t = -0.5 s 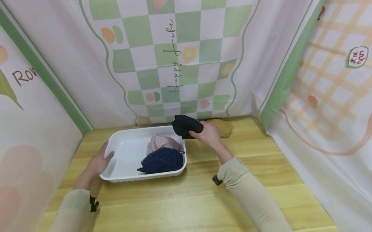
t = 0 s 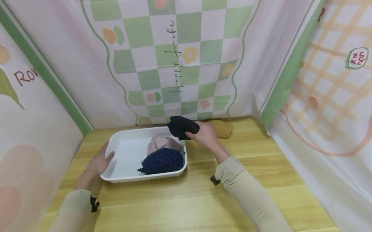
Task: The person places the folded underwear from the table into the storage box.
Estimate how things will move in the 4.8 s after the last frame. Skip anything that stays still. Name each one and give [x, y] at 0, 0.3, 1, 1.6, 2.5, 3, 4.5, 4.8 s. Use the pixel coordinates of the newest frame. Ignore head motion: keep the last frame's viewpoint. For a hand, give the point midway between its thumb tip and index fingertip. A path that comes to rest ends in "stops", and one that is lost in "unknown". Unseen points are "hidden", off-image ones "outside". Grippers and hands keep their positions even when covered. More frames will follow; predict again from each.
black folded underwear: [182, 128] [179, 128] [170, 129] [164, 131] [161, 139] [163, 139] stops
right hand: [198, 131] [195, 130] [186, 132] [179, 134] [176, 136] [181, 134] [189, 128] [191, 127]

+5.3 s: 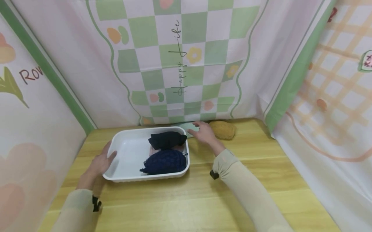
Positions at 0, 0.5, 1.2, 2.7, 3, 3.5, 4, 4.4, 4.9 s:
right hand: [198, 126] [200, 126] [200, 126] [199, 126] [199, 128] [199, 130] [199, 135] [201, 135] [204, 132]

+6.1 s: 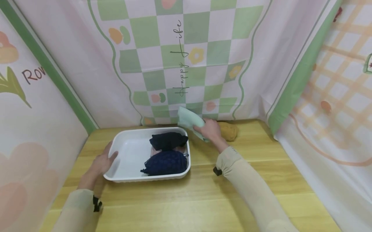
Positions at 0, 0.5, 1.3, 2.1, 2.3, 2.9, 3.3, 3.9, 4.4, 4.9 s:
mint green folded underwear: [191, 121] [183, 119] [165, 123] [147, 127] [143, 127] [133, 133] [129, 137] [126, 142] [131, 152] [132, 152]
right hand: [206, 126] [197, 125] [183, 128] [163, 128] [160, 129] [153, 135] [149, 139] [146, 142] [145, 144] [149, 140]

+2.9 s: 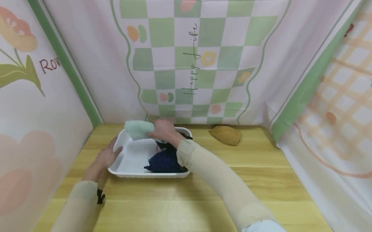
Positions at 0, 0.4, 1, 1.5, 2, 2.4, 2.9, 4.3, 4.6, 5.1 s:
mint green folded underwear: [140, 130] [136, 134] [133, 138] [136, 149] stops
right hand: [160, 133] [156, 136] [152, 140] [151, 142] [154, 138] [154, 136] [153, 133] [166, 129] [171, 129] [177, 127]

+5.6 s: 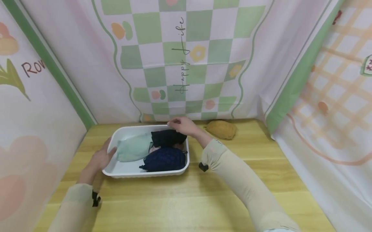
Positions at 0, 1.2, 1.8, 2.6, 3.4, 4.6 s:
right hand: [176, 123] [194, 119] [202, 119] [216, 120] [229, 121] [232, 124]

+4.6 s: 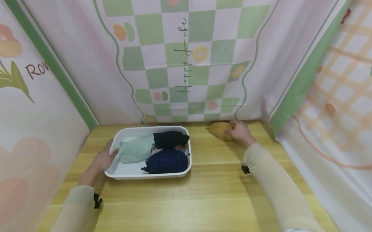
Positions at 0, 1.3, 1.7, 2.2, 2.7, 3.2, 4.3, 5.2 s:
mustard yellow folded underwear: [221, 131] [217, 129] [217, 128] [217, 127] [215, 125] [211, 123] [198, 120] [180, 120]
right hand: [235, 126] [233, 132] [232, 133] [230, 133] [229, 133] [224, 130] [210, 126] [194, 125]

